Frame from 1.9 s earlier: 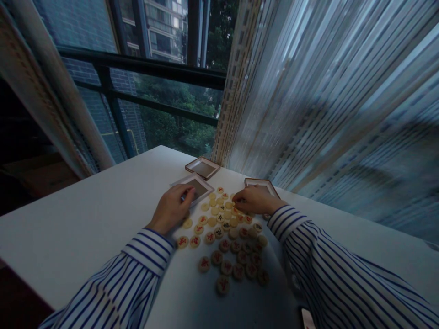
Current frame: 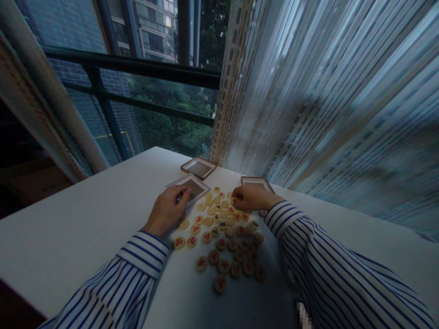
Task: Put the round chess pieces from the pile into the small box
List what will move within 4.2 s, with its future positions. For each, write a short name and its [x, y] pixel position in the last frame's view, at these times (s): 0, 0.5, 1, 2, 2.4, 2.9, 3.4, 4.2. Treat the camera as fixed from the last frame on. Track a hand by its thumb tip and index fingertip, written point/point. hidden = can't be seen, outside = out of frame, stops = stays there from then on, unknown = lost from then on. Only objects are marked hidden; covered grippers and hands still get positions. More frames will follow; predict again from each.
round wooden chess piece with black character: [234, 200] [250, 194] [271, 204] [310, 243] [303, 245] [307, 233] [304, 230] [298, 239]
left hand: [190, 191]/[191, 192] [191, 192]/[192, 191] [199, 196]/[200, 195] [319, 244]/[308, 249] [305, 245]/[296, 242] [291, 256]/[289, 246] [291, 261]/[292, 252] [290, 261]/[292, 252]
right hand: [236, 203]/[234, 200] [247, 199]/[245, 197] [272, 210]/[267, 202] [309, 252]/[303, 237] [308, 258]/[298, 241] [308, 240]/[303, 230] [304, 237]/[300, 227] [298, 242]/[294, 237]

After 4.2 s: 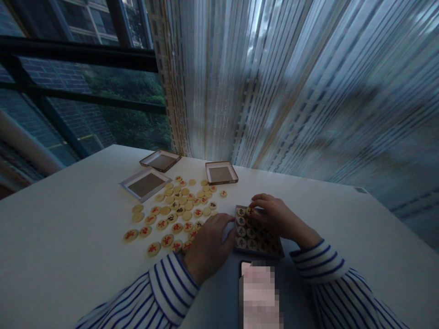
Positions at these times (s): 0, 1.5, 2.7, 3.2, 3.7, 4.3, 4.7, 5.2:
left hand: [234, 230]/[238, 223] [234, 230]/[238, 223] [234, 231]/[238, 225] [234, 231]/[238, 225] [219, 214]/[221, 206] [169, 265]/[171, 229] [173, 257]/[173, 225] [177, 195]/[181, 185]
right hand: [250, 213]/[248, 210] [251, 216]/[249, 210] [255, 214]/[251, 215] [255, 215]/[251, 215] [253, 208]/[250, 206] [221, 248]/[210, 228] [209, 245]/[205, 229] [223, 218]/[217, 215]

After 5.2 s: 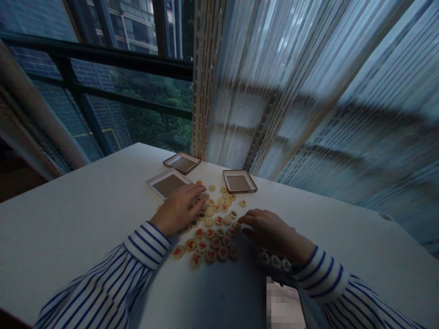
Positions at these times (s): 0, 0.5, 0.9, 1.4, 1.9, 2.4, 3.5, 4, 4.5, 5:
round wooden chess piece with red character: [235, 226] [236, 220] [243, 218] [242, 226] stops
round wooden chess piece with black chariot character: hidden hidden hidden hidden hidden hidden [212, 207] [209, 211] [210, 213] [208, 219]
left hand: [206, 200]/[206, 190] [203, 205]/[205, 197] [204, 205]/[205, 198] [205, 208]/[206, 200] [198, 214]/[203, 207] [209, 222]/[215, 224] [211, 208]/[217, 203] [207, 210]/[208, 204] [213, 220]/[214, 212] [210, 222]/[208, 222]

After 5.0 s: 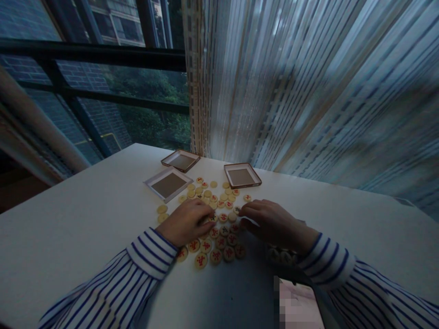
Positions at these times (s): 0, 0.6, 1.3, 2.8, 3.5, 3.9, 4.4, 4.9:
left hand: [214, 222]/[212, 221] [214, 222]/[215, 217] [197, 194]/[200, 186] [198, 196]/[201, 190] [198, 196]/[199, 189] [196, 196]/[197, 190] stops
right hand: [243, 222]/[240, 221] [242, 221]/[241, 222] [237, 222]/[230, 220] [236, 220]/[234, 217] [253, 195]/[249, 195] [249, 193]/[245, 188] [247, 184]/[247, 187] [235, 193]/[230, 194]

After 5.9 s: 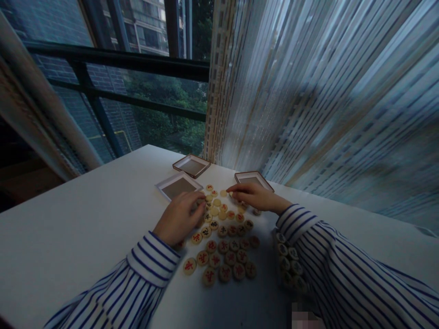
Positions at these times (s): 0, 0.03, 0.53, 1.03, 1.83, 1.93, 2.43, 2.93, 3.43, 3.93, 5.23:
left hand: [204, 203]/[207, 198] [204, 203]/[207, 198] [204, 203]/[206, 197] [201, 200]/[203, 196] [190, 197]/[191, 198] [193, 200]/[194, 200] [202, 208]/[204, 206] [201, 209]/[204, 206] stops
right hand: [233, 196]/[225, 194] [233, 195]/[226, 194] [236, 202]/[234, 195] [233, 204]/[233, 203] [237, 200]/[238, 202] [242, 199]/[241, 201] [249, 213]/[237, 210] [246, 212]/[242, 214] [249, 214]/[243, 207] [250, 217]/[249, 216] [248, 198]/[248, 198]

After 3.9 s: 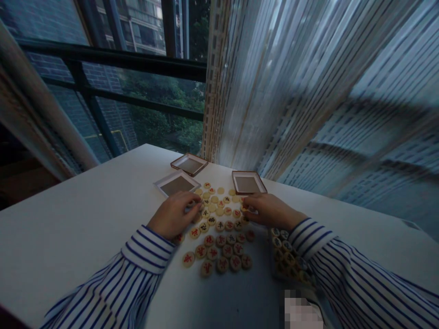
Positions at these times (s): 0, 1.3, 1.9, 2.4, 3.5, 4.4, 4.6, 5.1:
right hand: [246, 212]/[246, 211] [245, 195]/[244, 194] [249, 192]/[247, 194] [239, 196]/[237, 194] [239, 188]/[233, 186] [239, 205]/[239, 206] [239, 207]/[239, 208] [234, 208]/[232, 210]

